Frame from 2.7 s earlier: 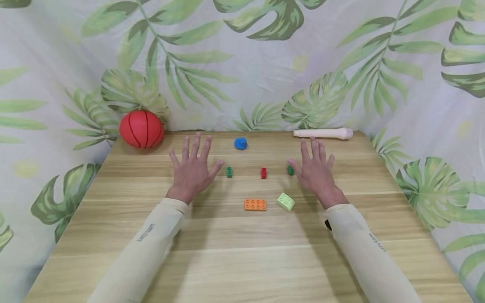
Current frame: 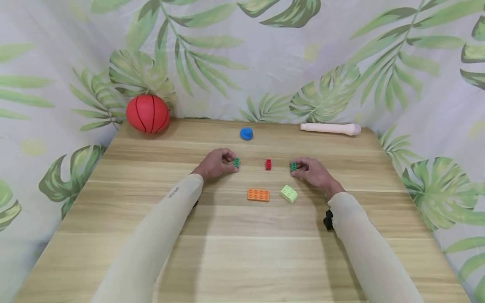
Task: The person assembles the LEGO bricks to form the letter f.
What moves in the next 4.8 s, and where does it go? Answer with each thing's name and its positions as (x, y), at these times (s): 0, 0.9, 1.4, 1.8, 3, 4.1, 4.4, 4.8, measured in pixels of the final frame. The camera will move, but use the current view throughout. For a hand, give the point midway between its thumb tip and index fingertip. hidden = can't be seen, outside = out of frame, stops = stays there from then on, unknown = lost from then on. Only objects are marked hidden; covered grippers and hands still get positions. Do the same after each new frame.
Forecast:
small dark green brick: (293, 167) (293, 167) (287, 160) (245, 160) (238, 162) stops
right hand: (282, 167) (281, 167) (273, 161) (235, 160) (227, 164) (227, 164) (227, 165) (233, 167)

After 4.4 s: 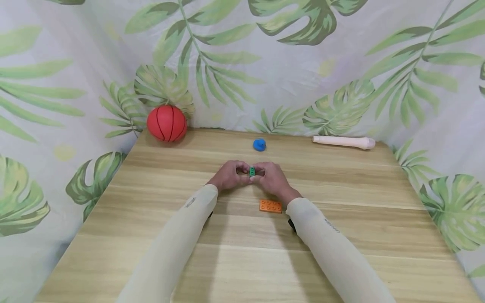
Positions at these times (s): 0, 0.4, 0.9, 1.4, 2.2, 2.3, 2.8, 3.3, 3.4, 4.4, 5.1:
flat orange brick: (271, 206) (271, 206) (271, 206) (271, 205) (270, 204) (270, 205) (269, 201) (266, 180) (265, 174) (256, 169) (256, 169)
right hand: (241, 174) (246, 176) (256, 199) (259, 203) (260, 205) (260, 205) (258, 201) (255, 181) (253, 175) (245, 170) (245, 170)

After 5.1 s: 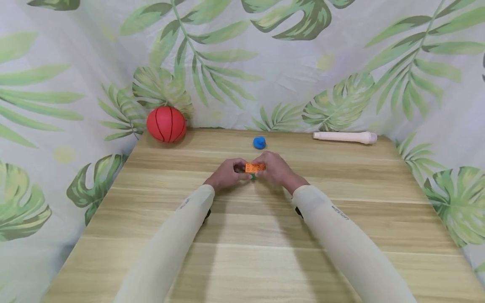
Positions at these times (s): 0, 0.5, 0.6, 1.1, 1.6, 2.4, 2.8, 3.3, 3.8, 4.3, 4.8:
small red brick: (275, 170) (275, 170) (275, 170) (275, 170) (275, 170) (274, 174) (274, 173) (275, 173) (272, 166) (257, 165) (250, 168)
right hand: (245, 169) (245, 169) (245, 169) (245, 169) (264, 168) (263, 174) (262, 176) (264, 178) (260, 168) (246, 167) (240, 169)

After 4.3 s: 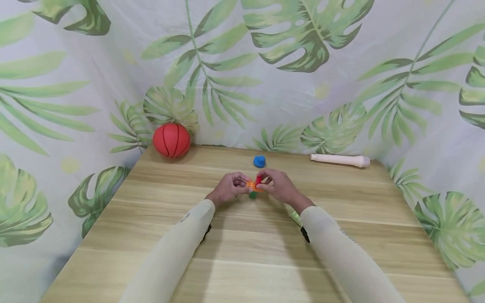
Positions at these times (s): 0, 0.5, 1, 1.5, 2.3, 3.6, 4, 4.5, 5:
right hand: (248, 182) (242, 183) (243, 183) (243, 183) (246, 185) (246, 184) (246, 184) (252, 186) (277, 202)

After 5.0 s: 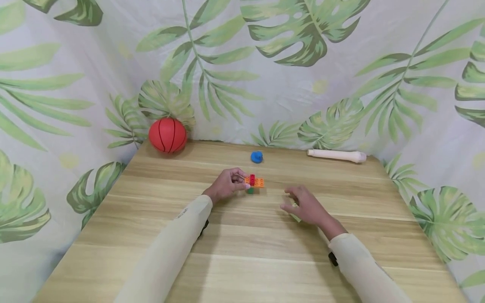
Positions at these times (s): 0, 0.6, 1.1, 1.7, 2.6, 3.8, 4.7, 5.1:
light green brick: (296, 215) (296, 211) (295, 211) (295, 211) (287, 192) (257, 175) stops
right hand: (274, 198) (281, 212) (282, 212) (282, 212) (274, 192) (245, 174) stops

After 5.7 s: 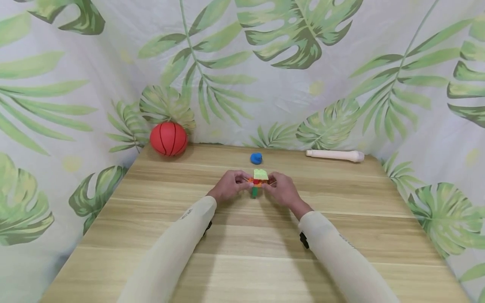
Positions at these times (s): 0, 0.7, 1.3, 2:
right hand: (255, 183) (257, 190) stops

